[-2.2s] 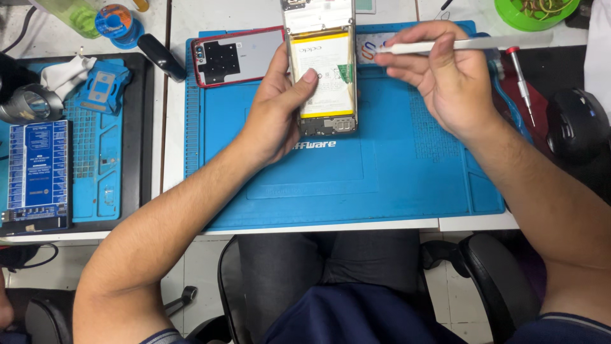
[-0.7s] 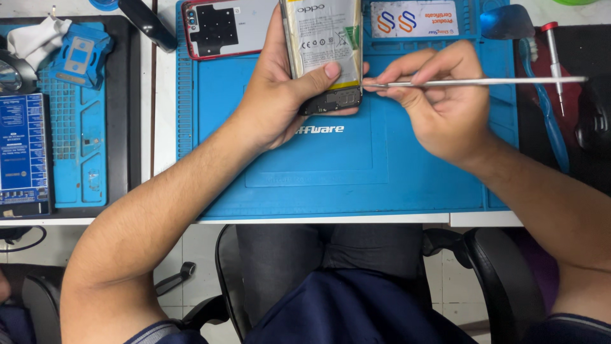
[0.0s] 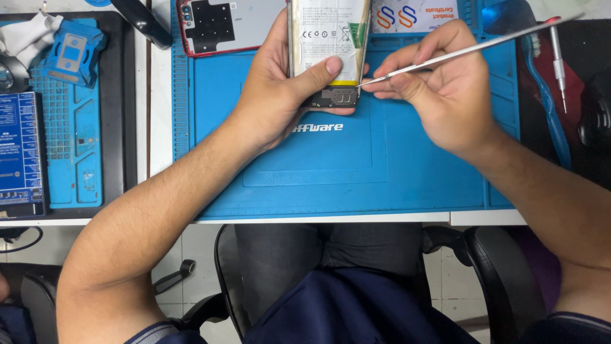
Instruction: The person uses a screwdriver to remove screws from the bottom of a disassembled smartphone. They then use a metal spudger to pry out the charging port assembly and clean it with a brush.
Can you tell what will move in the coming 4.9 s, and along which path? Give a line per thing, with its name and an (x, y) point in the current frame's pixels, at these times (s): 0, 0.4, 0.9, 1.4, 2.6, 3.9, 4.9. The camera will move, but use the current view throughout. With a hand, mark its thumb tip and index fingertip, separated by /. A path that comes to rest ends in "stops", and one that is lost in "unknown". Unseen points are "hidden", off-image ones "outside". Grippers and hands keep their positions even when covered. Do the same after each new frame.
opened smartphone with exposed battery: (327, 32) (330, 29) (332, 31) (331, 33) (329, 32) (341, 33) (339, 38)
metal spudger: (470, 50) (490, 62) (461, 45) (483, 62) (485, 86) (474, 150) (404, 172)
black charging port assembly: (331, 98) (335, 96) (337, 100) (339, 97) (342, 93) (353, 100) (355, 98)
left hand: (336, 65)/(323, 2) (339, 71)/outside (344, 72)/outside (341, 70)/outside (337, 61)/outside (345, 60)/(338, 7) (341, 66)/(337, 18)
right hand: (398, 71)/(422, 59) (403, 74)/(427, 62) (400, 71)/(420, 58) (405, 74)/(431, 59) (400, 81)/(425, 69) (403, 139)/(416, 127) (367, 139)/(387, 142)

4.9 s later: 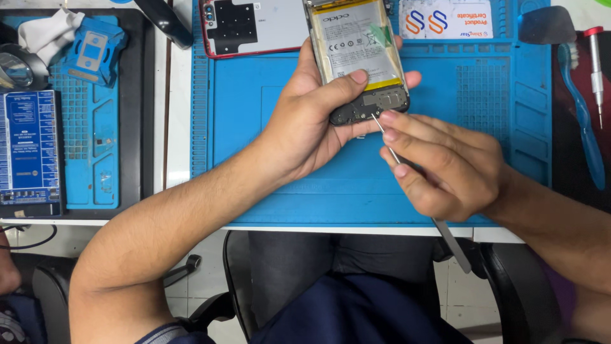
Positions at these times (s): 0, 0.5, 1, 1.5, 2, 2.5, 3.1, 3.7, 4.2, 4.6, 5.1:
opened smartphone with exposed battery: (355, 41) (352, 43) (358, 46) (364, 40) (373, 58) (372, 60) (361, 62) (381, 58) (368, 52) (353, 52) (363, 55)
metal spudger: (420, 191) (472, 192) (419, 186) (503, 176) (434, 160) (431, 157) (413, 162) (490, 138) (440, 113) (497, 93) (572, 173)
black charging port assembly: (369, 106) (366, 108) (367, 106) (371, 109) (371, 130) (371, 129) (368, 127) (441, 102) (420, 104) (435, 103) (435, 103)
left hand: (357, 74)/(354, 17) (357, 73)/(348, 19) (356, 71)/(359, 27) (331, 123)/(353, 2) (348, 146)/(354, 22) (350, 146)/(345, 28) (351, 138)/(352, 36) (351, 134)/(357, 20) (339, 99)/outside (335, 81)/outside (353, 65)/(355, 10)
right hand: (381, 151)/(403, 159) (385, 146)/(412, 146) (387, 153)/(410, 166) (421, 150)/(440, 139) (389, 134)/(387, 118) (384, 142)/(385, 116) (376, 139)/(381, 110) (463, 91)/(457, 82) (434, 92)/(422, 89) (492, 74)/(470, 75) (478, 109)/(468, 75)

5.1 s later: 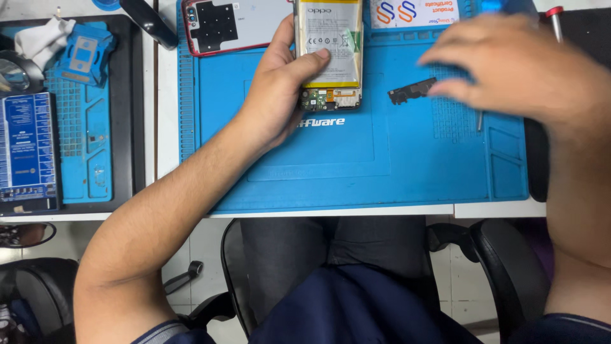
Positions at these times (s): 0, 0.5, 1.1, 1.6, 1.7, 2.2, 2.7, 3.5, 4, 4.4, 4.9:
opened smartphone with exposed battery: (329, 40) (336, 106) (356, 136) (332, 144) stops
black charging port assembly: (412, 91) (444, 112) (420, 132) (404, 125) (401, 122) (384, 112) (375, 122) (388, 128) (386, 123) (420, 147) (392, 155)
blue toothbrush: (511, 67) (511, 67) (511, 67) (511, 67) (511, 67) (601, 56) (474, 136) (465, 144) (468, 133) (525, 140) (522, 130)
left hand: (325, 54)/(324, 9) (340, 120)/(323, 73) (356, 126)/(325, 89) (393, 152)/(393, 120) (393, 155)/(389, 122) (374, 151)/(365, 120) (368, 158)/(361, 129) (378, 169)/(362, 155) (384, 163)/(364, 153) (414, 189)/(401, 171) (386, 184)/(398, 122)
right hand: (444, 89)/(432, 61) (440, 139)/(431, 111) (425, 155)/(432, 134) (414, 155)/(429, 117) (435, 155)/(469, 89) (598, 88)/(588, 69) (499, 133)/(479, 131) (504, 135)/(475, 139) (513, 128)/(486, 129) (451, 151)/(453, 133) (465, 141)/(472, 118)

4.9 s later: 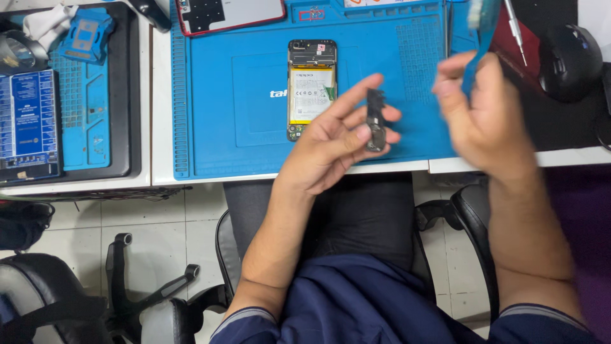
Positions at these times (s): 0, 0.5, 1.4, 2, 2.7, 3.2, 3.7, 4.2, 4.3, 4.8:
black charging port assembly: (375, 119) (361, 110) (357, 110) (351, 105) (354, 105) stops
blue toothbrush: (476, 59) (433, 84) (410, 104) (411, 104) (407, 110) (416, 89) (401, 129) (415, 99) (412, 104) (408, 120)
left hand: (366, 129)/(376, 80) (348, 117)/(359, 78) (339, 112)/(358, 81) (333, 109)/(351, 77) (335, 109)/(354, 78) (338, 109)/(357, 76) stops
right hand: (435, 88)/(439, 66) (446, 88)/(441, 73) (432, 113)/(428, 105) (434, 110)/(429, 102) (429, 112)/(428, 110) (431, 110)/(428, 105) (424, 127)/(421, 123) (430, 115)/(433, 112) (429, 116)/(431, 113) (434, 120)/(432, 118)

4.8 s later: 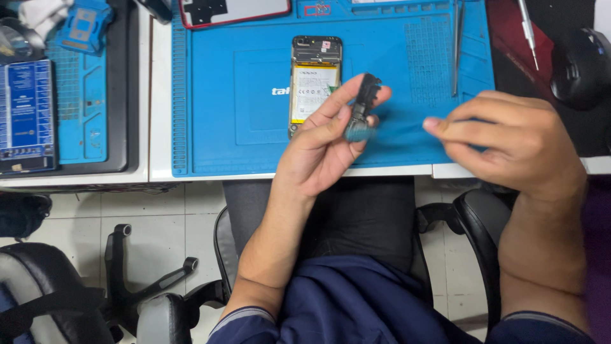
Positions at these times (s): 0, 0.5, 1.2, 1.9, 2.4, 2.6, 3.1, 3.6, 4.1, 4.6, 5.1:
black charging port assembly: (363, 106) (367, 113) (364, 107) (362, 111) (357, 99) (349, 98) (343, 105) (338, 107) (336, 109) (332, 110) (337, 113)
blue toothbrush: (418, 128) (451, 81) (466, 76) (465, 60) (422, 105) (424, 94) (420, 91) (384, 130) (405, 93) (375, 140) (405, 103)
left hand: (345, 111)/(367, 77) (348, 116)/(370, 82) (344, 112)/(364, 80) (346, 122)/(364, 84) (353, 121)/(365, 73) (352, 123)/(353, 60) (317, 99)/(347, 56) (290, 82)/(339, 55) (284, 86)/(331, 53) (286, 85)/(335, 60) (288, 86)/(343, 65)
right hand: (444, 123)/(441, 121) (469, 86)/(469, 83) (469, 80)/(473, 86) (478, 77)/(477, 78) (438, 111)/(437, 103) (436, 101)/(439, 99) (426, 102)/(427, 101) (405, 128)/(399, 122) (411, 115)/(402, 107) (403, 134)/(389, 123) (410, 121)/(400, 111)

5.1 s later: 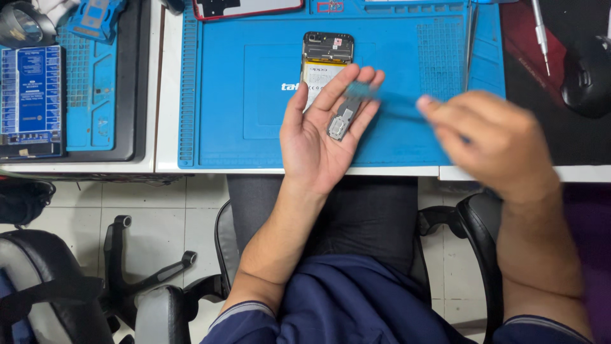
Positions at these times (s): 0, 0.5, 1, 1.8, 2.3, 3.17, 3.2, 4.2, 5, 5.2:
black charging port assembly: (347, 113) (347, 112) (351, 113) (348, 110) (346, 109) (347, 113) (349, 114) (405, 116) (356, 82) (358, 86)
blue toothbrush: (415, 105) (399, 118) (388, 134) (421, 96) (401, 128) (378, 142) (382, 137) (455, 74) (396, 115) (405, 110)
left hand: (299, 84)/(354, 65) (301, 86)/(356, 65) (303, 86)/(360, 65) (298, 87)/(355, 64) (299, 86)/(352, 65) (306, 87)/(355, 74) (306, 88)/(355, 74) (391, 138)/(389, 106) (347, 102)/(335, 108) (348, 103)/(336, 113)
right hand: (420, 123)/(410, 112) (419, 134)/(402, 119) (417, 135)/(401, 121) (422, 123)/(410, 107) (424, 135)/(412, 122) (408, 131)/(393, 121) (410, 130)/(396, 119) (437, 106)/(432, 104) (417, 116)/(416, 105) (422, 114)/(418, 106)

